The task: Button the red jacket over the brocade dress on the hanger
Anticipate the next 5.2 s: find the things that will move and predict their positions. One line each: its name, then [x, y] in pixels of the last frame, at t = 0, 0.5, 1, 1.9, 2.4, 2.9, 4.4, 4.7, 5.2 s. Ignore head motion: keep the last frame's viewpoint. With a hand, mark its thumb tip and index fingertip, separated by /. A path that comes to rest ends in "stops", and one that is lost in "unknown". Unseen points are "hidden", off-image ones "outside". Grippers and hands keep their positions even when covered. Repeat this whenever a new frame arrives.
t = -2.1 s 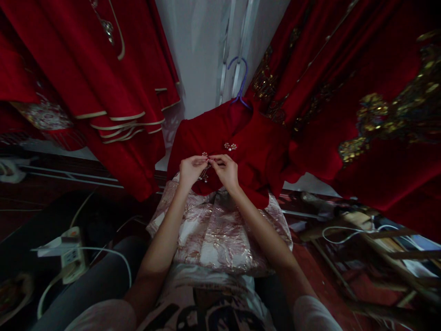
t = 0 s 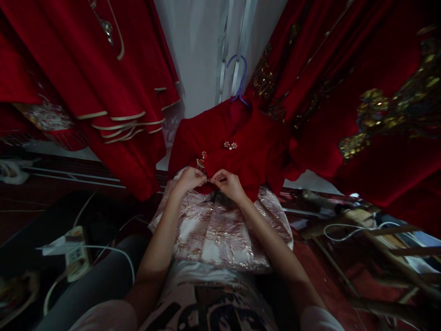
red jacket with floral buttons: [231, 147] [231, 147] [231, 147] [231, 147] [231, 147] [231, 147] [247, 152] [243, 154] [236, 124]
left hand: [207, 178]/[207, 181] [208, 182]/[207, 182] [201, 181]/[204, 179] [208, 185]/[207, 184] [204, 159]/[206, 161] [209, 159]/[209, 159] [239, 149]/[239, 150] [241, 148]/[241, 148] unknown
right hand: [212, 180]/[213, 179] [213, 180]/[211, 178] [216, 176]/[215, 174] [212, 184]/[215, 179] [224, 190]/[222, 183] [230, 193]/[227, 185] [259, 187]/[250, 178] [256, 141]/[252, 130] [254, 132]/[269, 132]

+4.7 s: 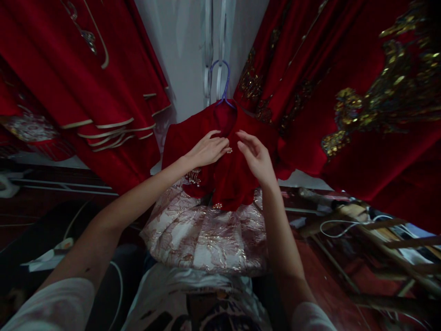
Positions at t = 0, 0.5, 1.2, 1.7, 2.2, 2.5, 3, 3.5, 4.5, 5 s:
red jacket with floral buttons: [228, 156] [219, 127] [176, 170] stops
pink brocade dress: [213, 234] [213, 234] [216, 210] [214, 211] [213, 218] stops
right hand: [238, 144]/[235, 132] [240, 134]/[255, 134] [276, 124]/[271, 133] [277, 129]/[274, 129] [255, 161]/[253, 161] [253, 174]/[251, 176] [295, 143]/[289, 141] [292, 138]/[290, 135] [298, 137]/[297, 135] [267, 120]/[263, 119]

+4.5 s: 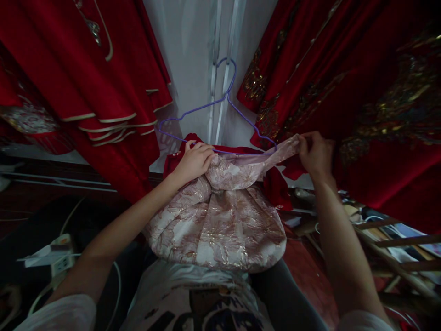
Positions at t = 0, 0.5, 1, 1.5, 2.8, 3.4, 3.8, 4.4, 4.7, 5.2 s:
red jacket with floral buttons: [227, 150] [227, 150] [227, 150] [227, 150] [182, 165] [217, 145] [217, 139] [223, 134] [224, 134] [226, 136]
pink brocade dress: [218, 215] [220, 215] [219, 210] [220, 210] [221, 210] [223, 217] [223, 216] [221, 232] stops
left hand: [214, 156]/[217, 157] [229, 154]/[231, 156] [169, 134]/[170, 135] [170, 135]/[171, 136] [174, 131]/[175, 133] [227, 122]/[223, 120] [214, 123]/[213, 120] [215, 124]/[213, 122] stops
right hand: [301, 139]/[300, 137] [273, 121]/[269, 119] [275, 121]/[271, 120] [275, 120]/[271, 119] [271, 123]/[267, 124] [270, 124]/[266, 130] [249, 120]/[249, 136] [270, 126]/[272, 117] [291, 128]/[289, 121] [286, 141]/[284, 137]

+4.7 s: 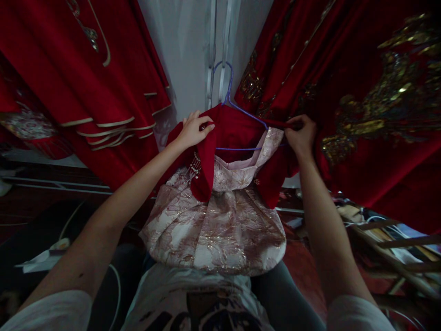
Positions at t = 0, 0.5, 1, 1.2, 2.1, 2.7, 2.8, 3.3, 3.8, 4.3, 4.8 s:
red jacket with floral buttons: [222, 136] [223, 138] [224, 142] [230, 139] [224, 151] stops
left hand: [214, 126]/[212, 125] [213, 127]/[212, 126] [217, 128]/[212, 127] [214, 128]/[211, 127] [216, 155]/[218, 147] [221, 160]/[219, 155] [222, 159]/[219, 155] [222, 157]/[221, 154] [220, 156]/[222, 154] [219, 157]/[223, 164] [207, 167]/[211, 177]
right hand: [288, 129]/[287, 122] [284, 142]/[282, 138] [238, 131]/[240, 136] [217, 140]/[219, 144] [223, 160]/[224, 151] [225, 154]/[225, 152] [225, 154]/[224, 151] [226, 156]/[226, 146] [224, 156]/[224, 148] [233, 172]/[237, 160] [228, 180]/[230, 175]

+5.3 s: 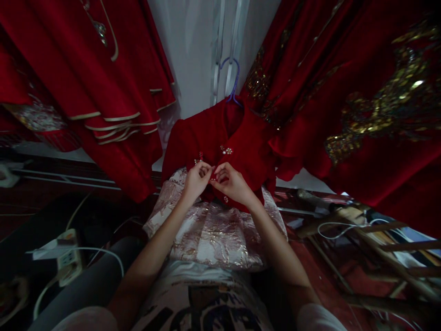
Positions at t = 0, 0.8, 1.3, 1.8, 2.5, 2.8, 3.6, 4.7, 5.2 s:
left hand: [212, 169]/[210, 171] [205, 163]/[204, 158] [203, 164]/[202, 158] [201, 189]/[205, 182] [206, 189]/[205, 184] [205, 186]/[204, 183] [205, 189]/[202, 184] [206, 187]/[204, 186] [202, 162]/[205, 162]
right hand: [211, 182]/[217, 174] [209, 159]/[211, 159] [210, 159]/[211, 159] [219, 190]/[217, 186] [210, 182]/[211, 181] [208, 182]/[207, 182] [216, 178]/[214, 177] [211, 187]/[212, 185] [226, 192]/[224, 192]

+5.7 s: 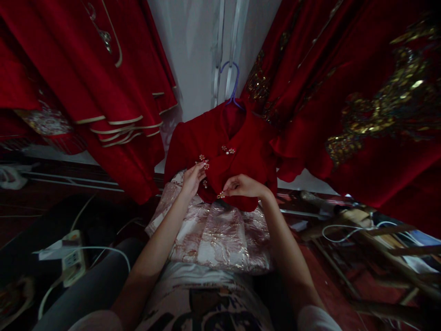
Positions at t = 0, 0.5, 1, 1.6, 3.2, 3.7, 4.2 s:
red jacket with floral buttons: [226, 151] [227, 151] [231, 152] [236, 154] [230, 149] [226, 130] [228, 131]
left hand: [203, 165]/[204, 163] [207, 161]/[211, 160] [229, 155]/[231, 146] [235, 157]/[234, 153] [227, 153]/[222, 155] unknown
right hand: [225, 194]/[223, 194] [226, 199]/[225, 198] [231, 200]/[225, 196] [230, 199]/[225, 194] [224, 160]/[223, 159] [245, 139]/[265, 132] [272, 122]/[277, 129]

